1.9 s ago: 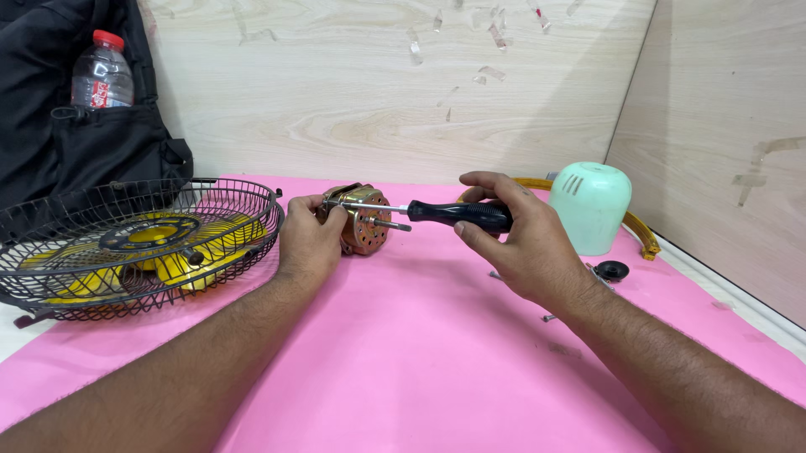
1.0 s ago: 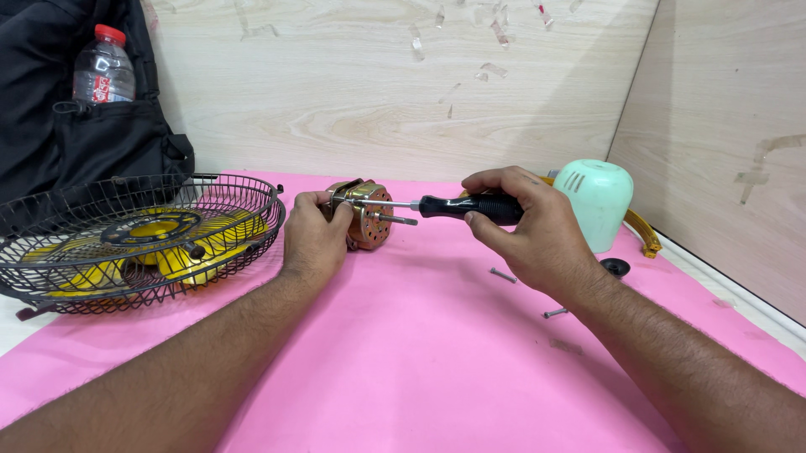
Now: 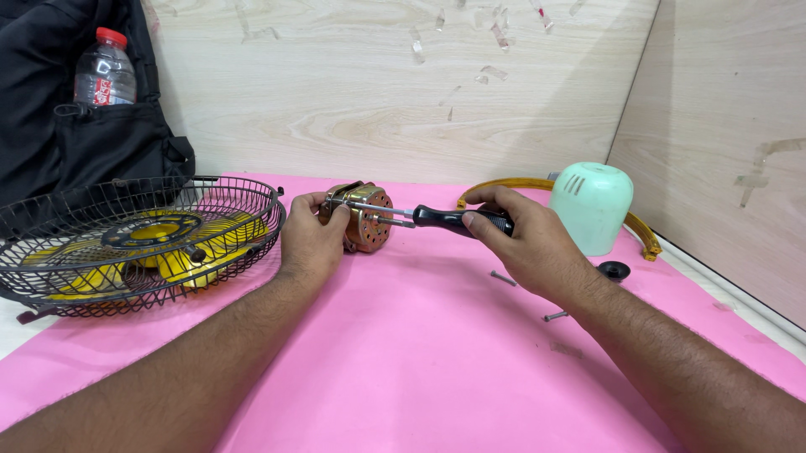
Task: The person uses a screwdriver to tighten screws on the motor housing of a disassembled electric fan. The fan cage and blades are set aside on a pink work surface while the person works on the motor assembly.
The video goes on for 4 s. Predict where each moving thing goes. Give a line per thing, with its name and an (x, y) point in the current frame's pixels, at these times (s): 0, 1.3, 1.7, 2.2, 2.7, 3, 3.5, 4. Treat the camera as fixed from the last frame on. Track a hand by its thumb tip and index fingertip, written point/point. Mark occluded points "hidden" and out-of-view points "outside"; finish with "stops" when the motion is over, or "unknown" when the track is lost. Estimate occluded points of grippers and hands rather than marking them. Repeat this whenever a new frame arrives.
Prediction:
left hand: (343, 209)/(322, 202) (325, 199)/(319, 205) (326, 203)/(325, 198) (326, 202)/(325, 202) (324, 191)/(321, 208) (324, 200)/(325, 199) (324, 192)/(319, 206) (324, 201)/(321, 205)
right hand: (465, 217)/(465, 200) (467, 225)/(474, 205) (468, 212)/(479, 236) (465, 234)/(473, 206) stops

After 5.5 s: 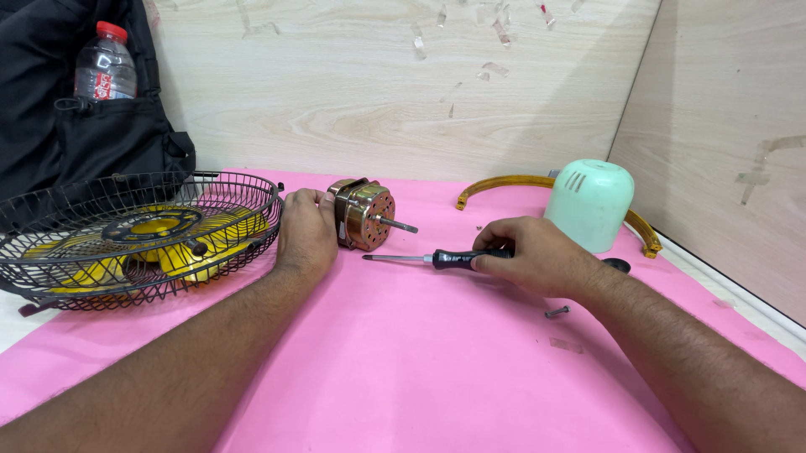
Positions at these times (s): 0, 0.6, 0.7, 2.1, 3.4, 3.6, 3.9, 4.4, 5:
brass fan motor: (361, 214) (346, 201) stops
silver bolt: hidden hidden hidden (421, 220) (436, 222) (436, 218) (438, 219) (438, 222) (446, 225)
small metal nut: hidden hidden (434, 260) hidden hidden (445, 219) (446, 219) hidden hidden
left hand: (327, 196)/(321, 206) (416, 205)/(415, 211) (408, 197)/(409, 206) (416, 211)/(422, 204) (429, 226)/(433, 219) (427, 222)/(430, 215) (428, 223)/(431, 216) (428, 223)/(432, 218) (431, 228)/(438, 220)
right hand: (478, 266)/(482, 256) (456, 215)/(410, 252) (453, 217)/(410, 248) (453, 236)/(431, 249) (451, 218)/(446, 219) (446, 226)/(442, 219) (445, 226)/(445, 220) (448, 224)/(449, 226) (460, 205)/(455, 250)

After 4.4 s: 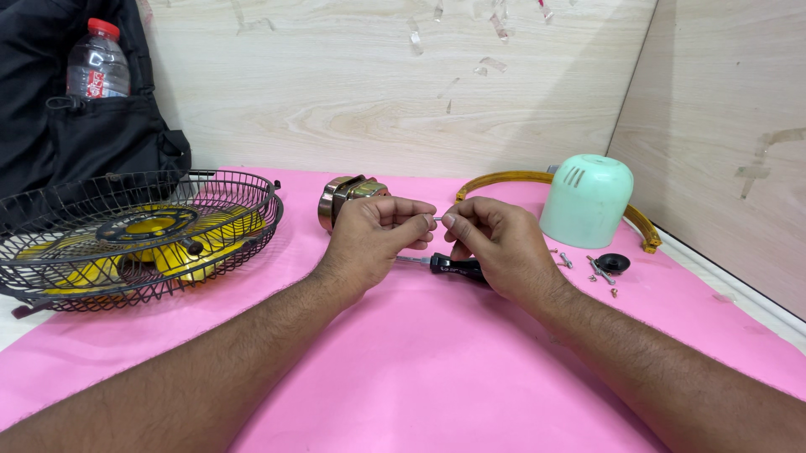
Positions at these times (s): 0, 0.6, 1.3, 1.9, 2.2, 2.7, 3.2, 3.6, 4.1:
black-handled screwdriver: (445, 263) (445, 263) (445, 263) (445, 263) (445, 263) (444, 266) (445, 244) (454, 219) (445, 226)
brass fan motor: (345, 196) (345, 196) (345, 196) (345, 196) (345, 196) (361, 216) (360, 210) (362, 213) (369, 212)
silver bolt: (438, 219) (446, 222) (438, 217) (470, 228) (520, 260) stops
left hand: (428, 220)/(432, 214) (431, 225)/(438, 217) (426, 221)/(430, 215) (418, 218)/(417, 218) (318, 154)/(324, 158) (369, 217)/(332, 194) (362, 222)/(322, 198) (377, 246)/(328, 191) (383, 237)/(341, 181)
right hand: (448, 221)/(449, 222) (460, 201)/(455, 247) (443, 217)/(449, 246) (481, 228)/(490, 234) (508, 241)/(526, 243) (459, 289)/(467, 270) (471, 261)/(471, 253) (472, 239)/(479, 231) (460, 245)/(468, 233)

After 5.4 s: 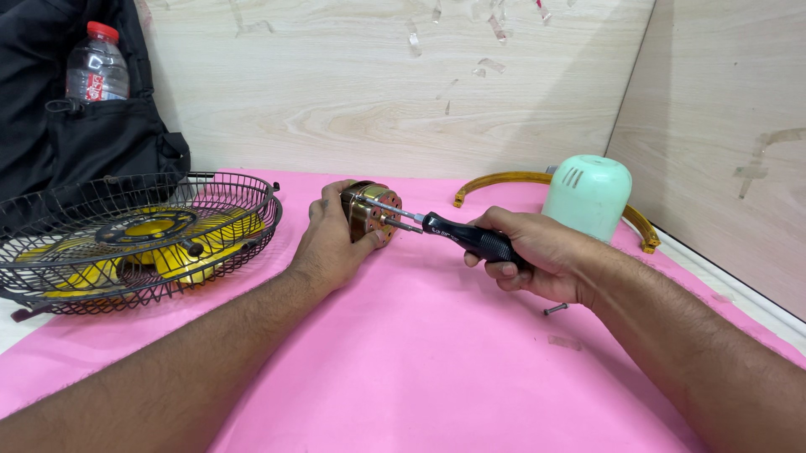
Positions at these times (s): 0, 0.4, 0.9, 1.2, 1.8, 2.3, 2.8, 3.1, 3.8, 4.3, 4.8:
black-handled screwdriver: (441, 226) (441, 213) (442, 206) (434, 208) stops
right hand: (482, 222)/(460, 240) (472, 214)/(468, 214) (499, 167)/(475, 203) (481, 195)/(483, 213) (495, 186)/(476, 195) (479, 202)/(489, 187) (481, 189)/(482, 235) (467, 212)/(477, 224) (461, 228)/(480, 206) (459, 234)/(471, 204) (474, 205)/(474, 197)

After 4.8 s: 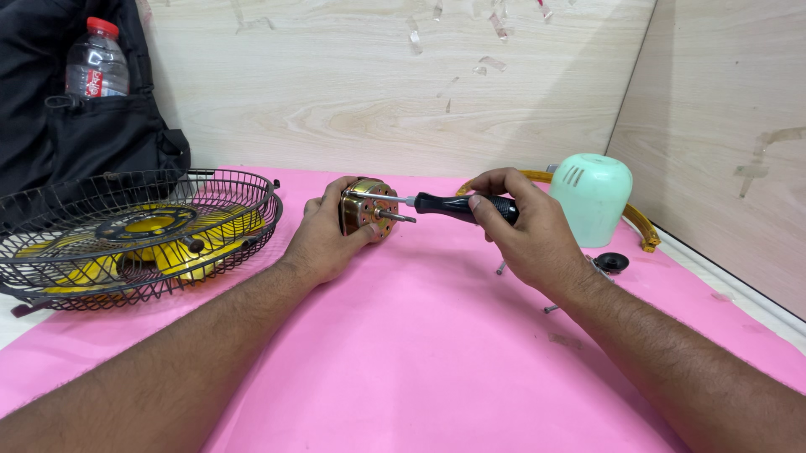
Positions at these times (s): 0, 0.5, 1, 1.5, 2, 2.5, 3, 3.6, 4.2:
right hand: (474, 203)/(475, 195) (458, 221)/(470, 195) (465, 209)/(467, 200) (460, 219)/(470, 191) (459, 209)/(461, 200) (462, 223)/(471, 196) (465, 203)/(464, 208) (466, 205)/(463, 197) (472, 192)/(478, 177)

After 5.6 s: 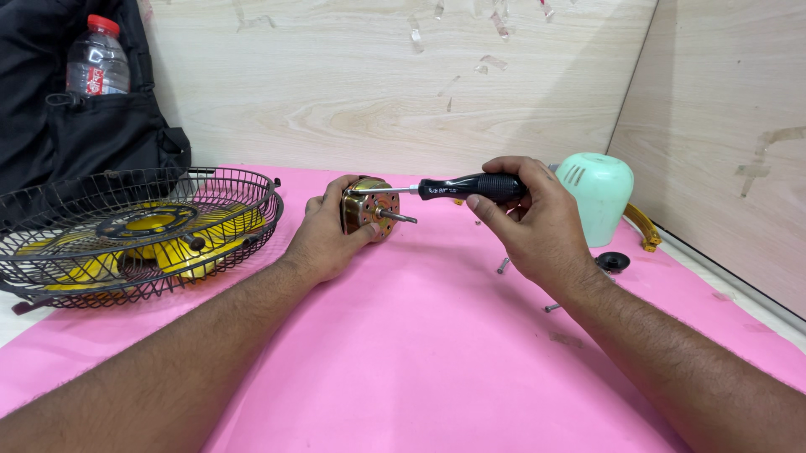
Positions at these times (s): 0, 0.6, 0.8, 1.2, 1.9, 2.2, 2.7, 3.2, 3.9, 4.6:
right hand: (475, 201)/(488, 174) (487, 185)/(486, 180) (500, 177)/(483, 205) (489, 189)/(497, 189) (499, 181)/(493, 186) (501, 187)/(490, 181) (471, 204)/(482, 183) (504, 187)/(484, 187) (491, 192)/(495, 187) (469, 204)/(480, 188)

